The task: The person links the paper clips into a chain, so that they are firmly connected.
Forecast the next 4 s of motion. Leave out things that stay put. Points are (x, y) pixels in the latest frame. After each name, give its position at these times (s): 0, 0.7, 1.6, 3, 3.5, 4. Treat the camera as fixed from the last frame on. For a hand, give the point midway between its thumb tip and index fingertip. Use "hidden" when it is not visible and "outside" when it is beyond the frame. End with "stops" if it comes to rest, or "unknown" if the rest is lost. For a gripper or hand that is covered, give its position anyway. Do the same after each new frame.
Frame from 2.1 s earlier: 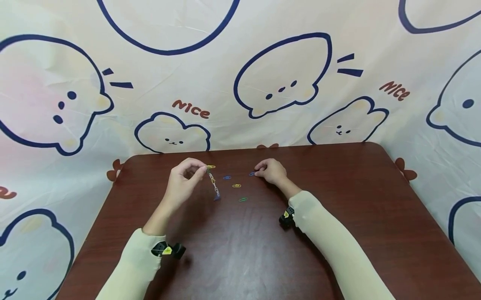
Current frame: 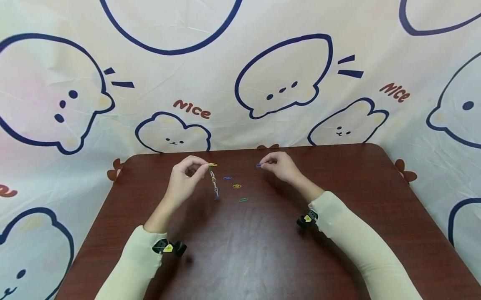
multicolored paper clip chain: (214, 181) (216, 181) (218, 182) (228, 183) (225, 184) (223, 184)
blue paper clip: (259, 166) (246, 164) (219, 165) (223, 163) (222, 164) (219, 164)
left hand: (203, 165) (205, 166) (208, 167) (209, 169) (213, 165) (211, 165)
right hand: (256, 165) (243, 165) (216, 165) (220, 163) (219, 163) (217, 165)

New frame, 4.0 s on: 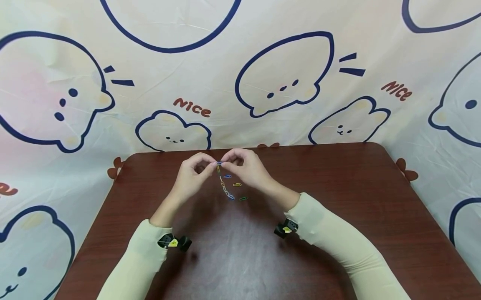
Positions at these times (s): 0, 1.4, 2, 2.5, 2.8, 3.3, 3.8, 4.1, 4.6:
multicolored paper clip chain: (223, 183) (205, 185) stops
blue paper clip: (219, 163) (200, 168) (203, 167) (206, 167) stops
green paper clip: (243, 198) (243, 198) (243, 198) (244, 198) (243, 199) (244, 200) (243, 190) (241, 181) (229, 171)
left hand: (211, 164) (191, 168) (194, 168) stops
right hand: (217, 164) (246, 191) (242, 195) (239, 198) (239, 198) (241, 198) (241, 190) (239, 181) (228, 171)

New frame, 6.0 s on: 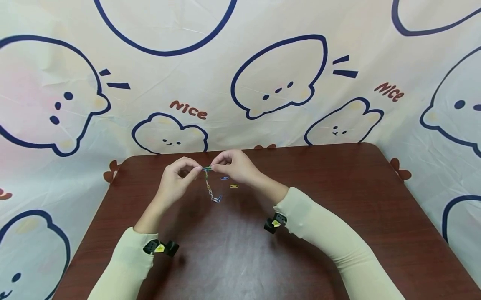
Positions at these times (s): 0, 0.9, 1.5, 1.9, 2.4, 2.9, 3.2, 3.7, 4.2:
multicolored paper clip chain: (208, 186) (212, 187) (213, 185) (221, 185) (217, 186) (214, 183) (205, 185) (193, 186) (190, 188)
blue paper clip: (206, 169) (206, 172) (207, 168) (215, 171) (212, 172) (206, 171) (196, 170) (183, 170) (180, 172)
green paper clip: (208, 168) (210, 173) (213, 165) (213, 166) (211, 167) (206, 166) (198, 165) (184, 166) (181, 168)
left hand: (196, 168) (196, 168) (196, 170) (199, 169) (204, 168) (196, 166) (187, 166) (174, 167) (171, 169)
right hand: (207, 168) (209, 171) (212, 165) (212, 165) (209, 167) (210, 164) (217, 165) (226, 170) (231, 178)

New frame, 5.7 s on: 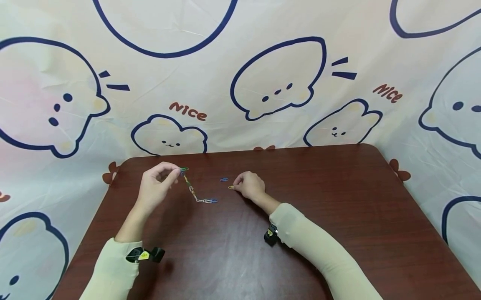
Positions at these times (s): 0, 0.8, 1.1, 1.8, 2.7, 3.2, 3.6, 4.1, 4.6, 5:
multicolored paper clip chain: (192, 190) (191, 191) (192, 190) (193, 191) (198, 191) (199, 191) (196, 190) (200, 192) (204, 191) (207, 189)
blue paper clip: (183, 173) (183, 174) (184, 175) (186, 175) (192, 176) (192, 176) (190, 174) (193, 176) (199, 181) (202, 179)
green paper clip: (184, 169) (184, 170) (186, 170) (188, 171) (193, 172) (193, 172) (192, 171) (194, 172) (197, 176) (200, 174)
yellow paper clip: (232, 187) (233, 186) (235, 180) (224, 172) (198, 169) stops
left hand: (175, 171) (175, 171) (175, 172) (178, 172) (183, 173) (184, 172) (182, 171) (184, 174) (187, 177) (188, 172)
right hand: (228, 186) (232, 186) (232, 180) (221, 172) (196, 169) stops

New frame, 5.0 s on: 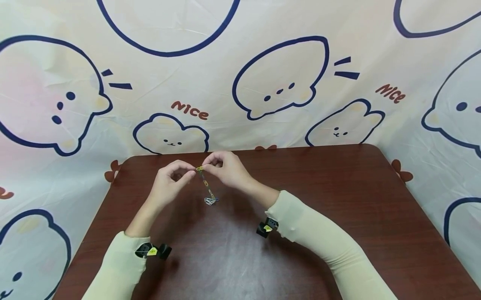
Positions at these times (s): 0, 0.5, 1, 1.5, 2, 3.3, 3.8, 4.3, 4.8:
multicolored paper clip chain: (208, 188) (206, 188) (201, 188) (193, 189) stops
blue paper clip: (204, 178) (201, 179) (197, 179) (188, 179) (186, 179) (189, 180) stops
green paper clip: (201, 173) (198, 174) (194, 174) (185, 174) (183, 174) (187, 175) stops
yellow paper clip: (200, 168) (197, 169) (194, 169) (186, 169) (184, 170) (187, 170) stops
blue paper clip: (225, 179) (225, 179) (225, 179) (225, 179) (225, 179) (224, 180) (225, 180) (227, 178) (220, 170)
left hand: (190, 171) (189, 170) (184, 170) (176, 170) (174, 171) (178, 171) stops
right hand: (198, 167) (194, 168) (202, 164) (216, 163) (225, 169) (220, 179) (221, 179) (224, 177) (218, 169)

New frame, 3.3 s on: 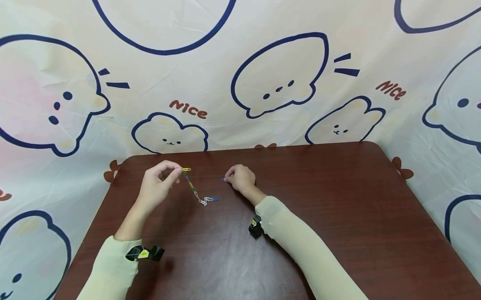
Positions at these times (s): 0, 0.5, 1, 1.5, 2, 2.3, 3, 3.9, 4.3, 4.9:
multicolored paper clip chain: (193, 189) (194, 189) (194, 189) (194, 189) (196, 189) (196, 189) (198, 189) stops
blue paper clip: (188, 179) (188, 179) (189, 179) (189, 179) (191, 180) (192, 179) (192, 179) (196, 179) (202, 184) (200, 185)
green paper clip: (186, 174) (186, 174) (186, 174) (187, 174) (189, 175) (190, 174) (191, 174) (195, 175) (199, 179) (198, 180)
yellow paper clip: (186, 169) (187, 170) (187, 170) (188, 170) (190, 170) (191, 170) (192, 170) (190, 171) (196, 174) (196, 174)
blue paper clip: (223, 179) (224, 179) (227, 177) (219, 169) (204, 167) (195, 168) stops
left hand: (177, 170) (176, 170) (177, 170) (177, 170) (179, 171) (181, 170) (181, 170) (181, 171) (185, 173) (188, 170)
right hand: (220, 179) (221, 178) (224, 176) (217, 168) (202, 167) (193, 166) stops

